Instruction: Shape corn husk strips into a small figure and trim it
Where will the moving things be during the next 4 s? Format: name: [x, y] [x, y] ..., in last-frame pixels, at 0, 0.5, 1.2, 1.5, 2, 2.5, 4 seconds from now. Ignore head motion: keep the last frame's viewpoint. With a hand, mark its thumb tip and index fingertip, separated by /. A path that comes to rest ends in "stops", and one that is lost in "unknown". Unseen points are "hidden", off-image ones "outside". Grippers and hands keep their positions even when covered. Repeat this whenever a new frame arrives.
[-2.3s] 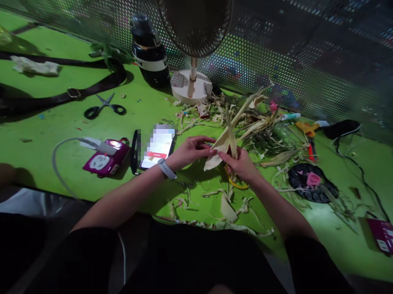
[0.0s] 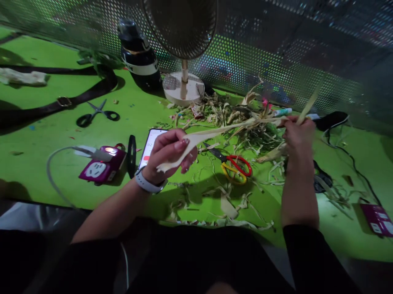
broad pale corn husk: hidden [249, 121] [227, 151] [223, 142] [218, 147] stops
narrow pale corn husk strip: [193, 140] [212, 123] [209, 136] stops
left hand: [187, 145]/[184, 153] [209, 141]/[205, 148] [226, 167]/[224, 167] [219, 157]/[209, 158] [218, 159]/[210, 156] [218, 158]/[207, 154] [217, 158]/[211, 164]

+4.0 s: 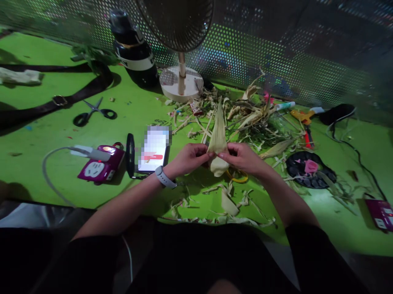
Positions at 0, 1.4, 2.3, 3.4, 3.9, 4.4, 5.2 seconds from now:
broad pale corn husk: [218, 142] [315, 117] hidden hidden hidden hidden [259, 125]
narrow pale corn husk strip: [206, 131] [206, 145] [216, 148] [214, 148] [208, 145] [224, 152] [209, 144]
left hand: [217, 156]/[211, 162] [206, 140]/[199, 143] [220, 161]/[211, 164] [218, 162]/[214, 167] [215, 166]/[213, 170] [220, 169]/[222, 169] [220, 169]/[216, 172]
right hand: [217, 156]/[220, 159] [279, 139]/[264, 138] [215, 151]/[219, 152] [217, 160]/[218, 165] [218, 158]/[219, 161] [320, 120]/[318, 119] [243, 132]/[240, 134]

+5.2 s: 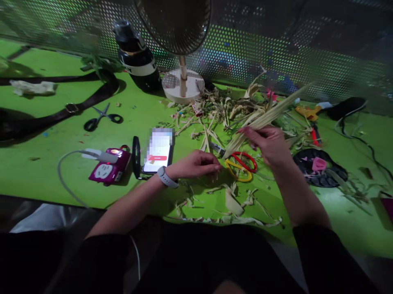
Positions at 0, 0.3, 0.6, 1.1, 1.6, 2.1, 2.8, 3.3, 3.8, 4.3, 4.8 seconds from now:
broad pale corn husk: [261, 123] [259, 117] [252, 119] [227, 137] [228, 135] [233, 133] [231, 135] [237, 130] [243, 130] [237, 126] [240, 129]
narrow pale corn husk strip: [208, 144] [207, 143] [214, 129] stops
left hand: [223, 168]/[219, 172] [213, 153]/[204, 155] [206, 152]/[206, 153] [209, 159]/[206, 158] [217, 161]/[216, 162] [221, 154]/[217, 151] [226, 159]/[224, 157] [217, 153]/[216, 153] [210, 152]/[217, 142] [218, 146]/[215, 153] [221, 159]/[219, 155]
right hand: [245, 131]/[242, 132] [245, 127]/[244, 135] [236, 135]/[233, 140] [220, 150]/[223, 156] [222, 144]/[223, 147] [225, 141]/[226, 140] [223, 138]/[226, 143] [224, 142]/[226, 146] [224, 139]/[227, 148] [220, 143]/[224, 147] [224, 141]/[226, 144]

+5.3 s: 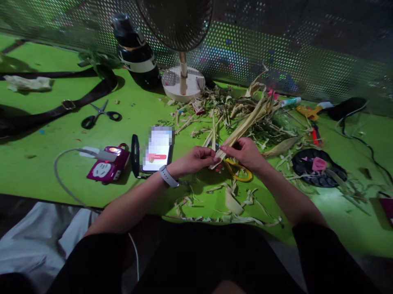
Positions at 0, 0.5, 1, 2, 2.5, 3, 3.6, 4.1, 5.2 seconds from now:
broad pale corn husk: [241, 129] [202, 99] [200, 103] [212, 109] [219, 112] [220, 115] [224, 119] [222, 117] [196, 87]
narrow pale corn husk strip: [214, 131] [213, 130] [222, 109] [214, 115] [220, 118] [222, 119] [225, 123] [223, 120] [212, 130]
left hand: [223, 160]/[216, 165] [204, 132]/[201, 134] [206, 134]/[201, 138] [213, 144]/[210, 145] [215, 150]/[211, 146] [211, 150]/[208, 149] [212, 142]/[209, 150] [211, 143]/[208, 149] [198, 127]/[200, 131]
right hand: [221, 147]/[224, 147] [213, 146]/[217, 146] [218, 136]/[221, 140] [212, 143]/[216, 145] [215, 141]/[218, 142] [216, 139]/[220, 138] [215, 139]/[218, 140] [210, 142]/[214, 135] [225, 115]/[223, 115]

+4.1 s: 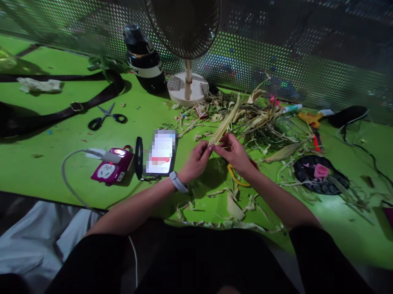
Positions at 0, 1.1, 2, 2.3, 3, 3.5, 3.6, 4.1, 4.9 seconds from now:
broad pale corn husk: [226, 123] [202, 93] [227, 129] [218, 115] [225, 111] [223, 110] [222, 111] [262, 126] [216, 116]
narrow pale corn husk strip: [227, 126] [216, 135] hidden hidden hidden hidden hidden hidden hidden
long thin corn husk strip: hidden hidden [246, 127] [243, 123] [244, 124] [243, 124] [243, 123] [265, 102] [272, 108]
left hand: [214, 147]/[211, 153] [203, 131]/[204, 135] [206, 152]/[208, 156] [207, 145]/[208, 150] [217, 148]/[218, 151] [215, 147]/[215, 151] [215, 147]/[215, 152] [221, 160]/[227, 160] [219, 147]/[220, 152]
right hand: [214, 146]/[218, 139] [229, 121]/[227, 120] [220, 140]/[219, 141] [219, 134]/[224, 133] [222, 139]/[224, 139] [221, 139]/[221, 138] [221, 138]/[221, 137] [232, 135]/[231, 141] [238, 128]/[234, 135]

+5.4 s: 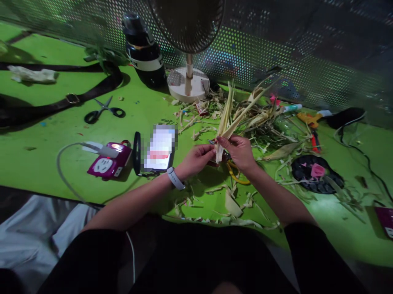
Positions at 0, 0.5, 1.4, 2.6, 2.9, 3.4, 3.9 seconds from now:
broad pale corn husk: [225, 114] [226, 111] [241, 123] [209, 108] [188, 105] [201, 125] [202, 157]
long thin corn husk strip: [243, 116] [243, 116] [248, 117] [251, 126] hidden hidden hidden
left hand: [222, 152]/[223, 156] [222, 154]/[223, 156] [225, 161]/[226, 166] [217, 144]/[218, 142] [212, 141]/[213, 136] [226, 160]/[227, 156] [222, 159]/[230, 149]
right hand: [217, 139]/[215, 142] [217, 140]/[216, 144] [231, 129]/[235, 136] [260, 113]/[256, 119] [208, 146]/[206, 148] [230, 136]/[228, 140] [239, 156]/[234, 157]

